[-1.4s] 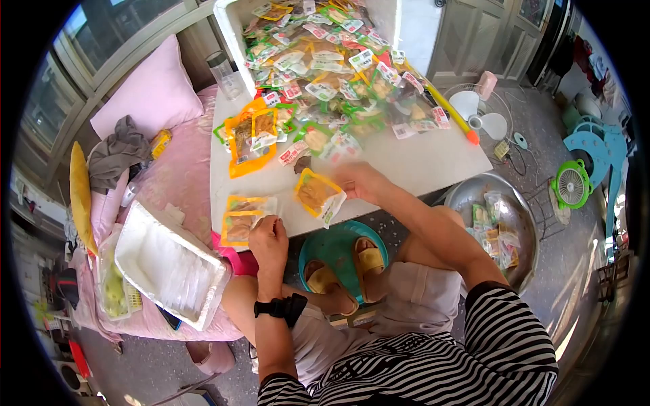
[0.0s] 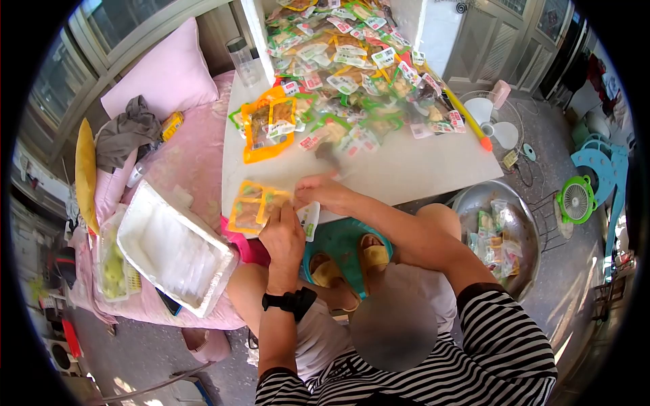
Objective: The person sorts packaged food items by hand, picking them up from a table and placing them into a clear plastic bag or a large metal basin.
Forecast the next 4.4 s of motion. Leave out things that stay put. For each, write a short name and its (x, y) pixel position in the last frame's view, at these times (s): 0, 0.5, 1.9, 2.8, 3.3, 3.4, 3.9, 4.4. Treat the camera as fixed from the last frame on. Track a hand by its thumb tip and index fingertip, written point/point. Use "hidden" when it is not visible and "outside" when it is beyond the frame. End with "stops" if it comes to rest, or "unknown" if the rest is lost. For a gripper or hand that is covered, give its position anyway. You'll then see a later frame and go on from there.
clear plastic bag of yellow snack packets: (258, 209) (252, 210) (255, 203) (289, 203) (379, 184) (465, 180) (530, 253) (521, 263)
yellow snack packet: (291, 211) (291, 210) (255, 201) hidden hidden hidden hidden hidden
left hand: (291, 209)/(289, 204) (288, 208)/(286, 202) (286, 213)/(284, 203) (293, 220)/(296, 202) (307, 217)/(298, 200) (303, 215)/(294, 198) (306, 212)/(300, 196) (305, 213)/(302, 198)
right hand: (295, 196)/(295, 197) (309, 213)/(297, 202) (285, 200)/(280, 204) (296, 179)/(305, 189) (343, 162)/(343, 175) (411, 140)/(417, 162) (529, 287)/(524, 289) (504, 222)/(501, 220)

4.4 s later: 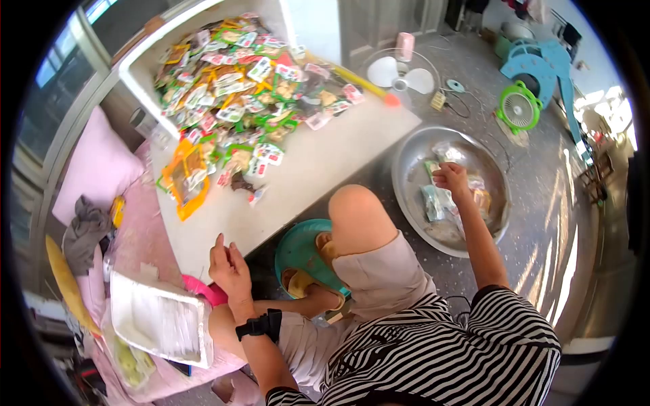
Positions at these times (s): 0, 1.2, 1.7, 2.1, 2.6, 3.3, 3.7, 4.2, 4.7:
clear plastic zip bag: hidden (161, 319) (197, 232) (210, 233) (219, 243) (220, 242) (218, 244) (211, 235) (208, 231)
left hand: (231, 245)/(222, 235) (159, 325)/(161, 326) (204, 250)/(203, 250) (202, 267)/(201, 266) (165, 351)/(163, 349) (149, 356)/(140, 360) (151, 333)/(140, 329) (246, 233)/(231, 237) (235, 235)/(230, 246)
right hand: (441, 165)/(437, 164) (223, 209)/(226, 212) (211, 224)/(218, 231) (222, 212)/(231, 215) (229, 213)/(236, 212) (227, 216)/(236, 215) (225, 218)/(236, 218) (229, 209)/(236, 213) (218, 216)/(233, 215)

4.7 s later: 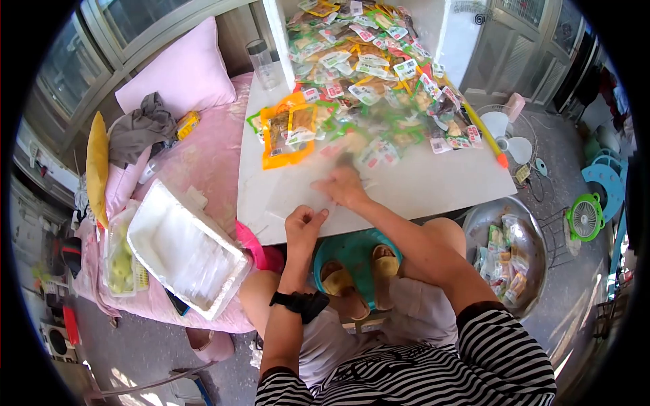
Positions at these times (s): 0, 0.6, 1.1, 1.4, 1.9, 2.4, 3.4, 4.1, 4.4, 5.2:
clear plastic zip bag: (297, 195) (291, 190) (303, 195) (302, 192) (304, 192) (283, 197) (303, 196) (291, 196) (290, 197) (306, 197)
dark snack packet with red-white label: (344, 161) (344, 161) (345, 165) (343, 160) (360, 151) (348, 204) (335, 207) (287, 196) (285, 196) (300, 196)
left hand: (324, 213)/(313, 221) (289, 212)/(289, 205) (309, 216)/(305, 222) (311, 218)/(307, 220) (318, 218)/(312, 216) (307, 210)/(307, 208) (327, 215)/(329, 205) (316, 212)/(317, 203) (312, 213)/(313, 205) (323, 223)/(323, 214)
right hand: (314, 186)/(329, 193) (319, 203)/(325, 204) (355, 196)/(360, 179) (363, 183)/(363, 175) (392, 161)/(385, 161) (390, 202)/(376, 195) (377, 216)/(362, 210) (334, 231)/(322, 218) (336, 225)/(325, 214) (441, 145)/(439, 138)

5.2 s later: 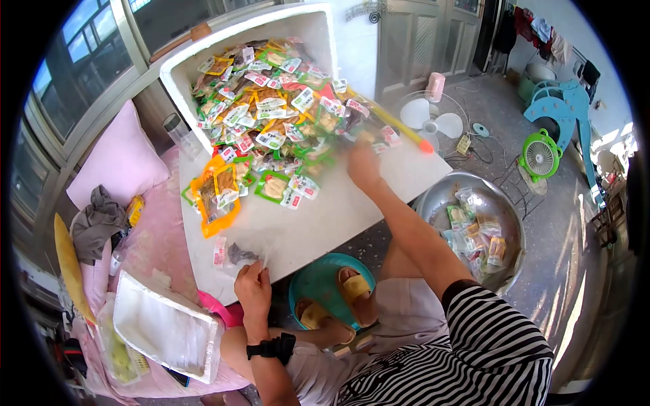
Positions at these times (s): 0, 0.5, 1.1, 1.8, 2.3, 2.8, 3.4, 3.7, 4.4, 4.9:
clear plastic zip bag: (242, 254) (239, 255) (240, 255) (235, 254) (236, 255) (236, 257) (234, 256) stops
dark snack packet with red-white label: (364, 140) (318, 178) (326, 224) (292, 230) (296, 211) (303, 210) (305, 258) (282, 252) (234, 261) hidden
right hand: (354, 160)/(350, 154) (348, 166)/(346, 172) (313, 196)/(313, 191) (324, 263)/(305, 264) (311, 216)/(320, 193) (316, 211)/(321, 208) (320, 244)/(320, 241) (298, 248)/(297, 244) (256, 269)/(259, 274) (328, 165)/(332, 172)

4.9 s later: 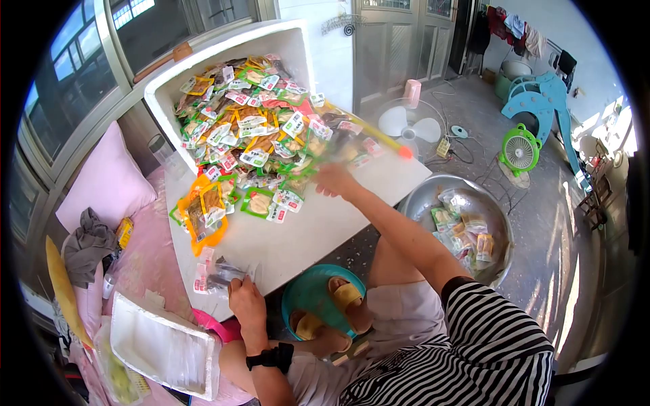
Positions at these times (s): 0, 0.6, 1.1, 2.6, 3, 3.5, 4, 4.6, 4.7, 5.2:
dark snack packet with red-white label: (343, 142) (338, 142) (297, 189) (256, 284) (242, 282) (223, 278) hidden hidden hidden hidden
left hand: (252, 286)/(249, 279) (249, 284)/(246, 281) (244, 283)/(242, 284) (238, 290)/(236, 281) (242, 285)/(238, 279) (246, 287)/(243, 278) (245, 288)/(244, 279) (247, 285)/(244, 278) (248, 286)/(245, 277) (259, 290)/(249, 281)
right hand: (310, 178)/(314, 184) (341, 136)/(350, 137) (308, 177)/(306, 181) (257, 267)/(257, 272) (266, 273)/(258, 270) (252, 268)/(248, 266) (245, 277)/(245, 282) (255, 256)/(254, 254) (251, 254)/(252, 244) (250, 256)/(255, 257)

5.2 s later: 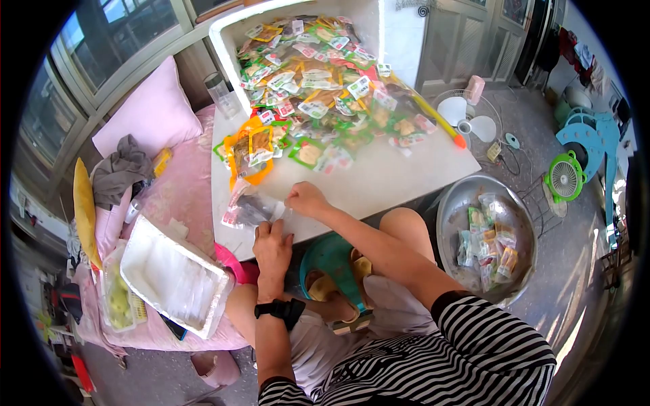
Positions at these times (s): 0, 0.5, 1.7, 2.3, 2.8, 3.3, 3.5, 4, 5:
clear plastic zip bag: (254, 209) (262, 207) (387, 249) (488, 271) stops
clear plastic zip bag: hidden hidden hidden hidden hidden (183, 286) (175, 245) (279, 205) (287, 195)
left hand: (289, 237)/(282, 225) (275, 232)/(272, 225) (305, 245)/(298, 219) (294, 235)/(290, 223) (206, 237)/(206, 232) (170, 281)/(171, 282) (163, 261)/(163, 263) (290, 218)/(286, 218) (288, 217)/(282, 208)
right hand: (288, 202)/(293, 204) (287, 190)/(290, 191) (438, 230)/(439, 234) (507, 280)/(503, 281) (384, 154)/(375, 155) (322, 186)/(321, 189) (323, 184)/(323, 190) (303, 197)/(307, 207) (303, 209)/(312, 211)

